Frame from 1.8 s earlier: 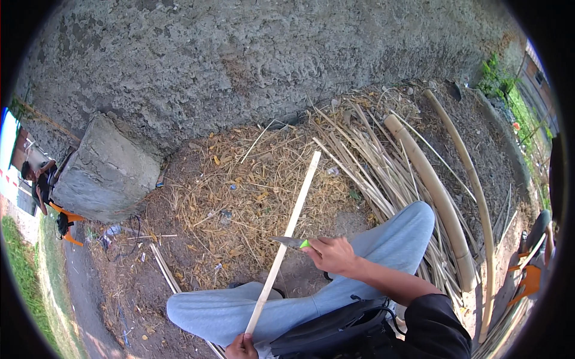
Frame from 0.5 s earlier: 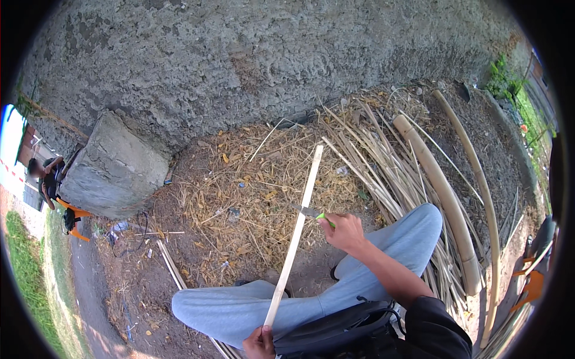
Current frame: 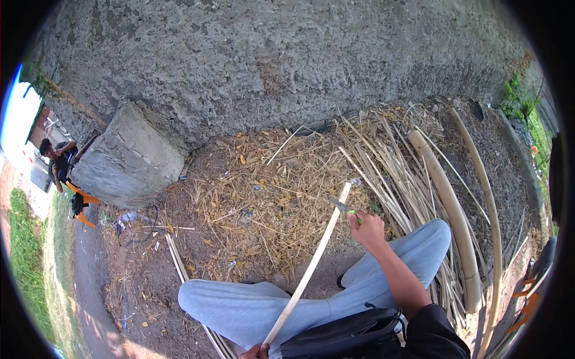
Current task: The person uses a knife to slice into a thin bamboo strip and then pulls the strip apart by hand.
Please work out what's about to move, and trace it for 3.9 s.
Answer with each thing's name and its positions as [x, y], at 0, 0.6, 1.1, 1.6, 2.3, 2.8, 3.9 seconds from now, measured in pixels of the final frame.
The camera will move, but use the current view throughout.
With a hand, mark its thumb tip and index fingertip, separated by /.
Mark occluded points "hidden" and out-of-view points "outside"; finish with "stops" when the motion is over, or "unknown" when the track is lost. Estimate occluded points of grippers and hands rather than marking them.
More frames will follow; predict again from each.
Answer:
green-handled knife: [347, 209] [347, 219] [362, 210] [393, 202] [356, 235] [367, 235] [368, 228]
thin flat bamboo strip: [314, 265] [321, 253] [335, 258] [311, 243] [290, 219] [308, 208] [310, 241]
left hand: [265, 344]/[266, 346] [277, 337]/[277, 337] [277, 330]/[277, 331] [248, 343]/[249, 344] [256, 305]/[256, 307] [258, 304]/[262, 306] [259, 317]/[261, 318]
right hand: [350, 216]/[354, 220] [351, 225]/[355, 223] [365, 215]/[370, 216] [394, 202]/[394, 209] [361, 244]/[363, 240] [366, 244]/[371, 240] [364, 235]/[371, 242]

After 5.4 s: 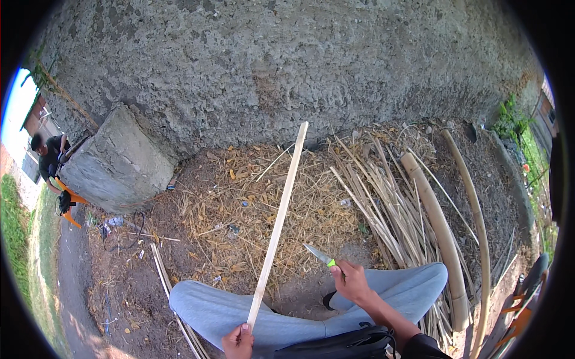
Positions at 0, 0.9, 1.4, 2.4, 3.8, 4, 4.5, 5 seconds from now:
green-handled knife: [326, 259] [322, 238] [340, 219] [337, 236] [356, 214] [334, 241] [304, 279] [318, 252]
thin flat bamboo strip: [279, 227] [303, 244] [310, 256] [313, 255] [315, 265] [312, 259] [317, 248] [316, 246]
left hand: [246, 326]/[252, 336] [256, 332]/[256, 334] [256, 341]/[259, 347] [260, 341]/[265, 350] [252, 350]/[253, 357] [250, 349]/[251, 356] [261, 339]/[260, 334] [262, 336]/[261, 330]
right hand: [330, 268]/[332, 264] [322, 245]/[329, 244] [338, 228]/[343, 233] [332, 250]/[339, 250] [356, 223]/[362, 228] [343, 240]/[349, 241] [310, 284]/[316, 279] [320, 259]/[328, 260]

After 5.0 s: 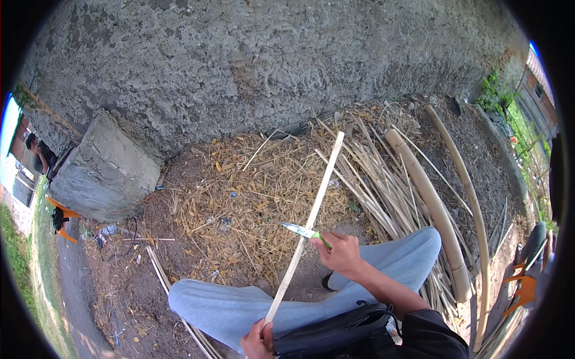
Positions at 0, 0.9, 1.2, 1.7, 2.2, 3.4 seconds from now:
green-handled knife: [311, 233] [293, 271] [296, 266] [311, 237] [306, 241] [318, 227]
thin flat bamboo strip: [308, 228] [298, 223] [294, 226] [297, 229] [302, 227] [308, 236]
right hand: [313, 240]/[321, 240] [304, 263]/[312, 259] [303, 264]/[310, 261] [310, 248]/[318, 247] [306, 253]/[314, 250] [321, 231]/[330, 230]

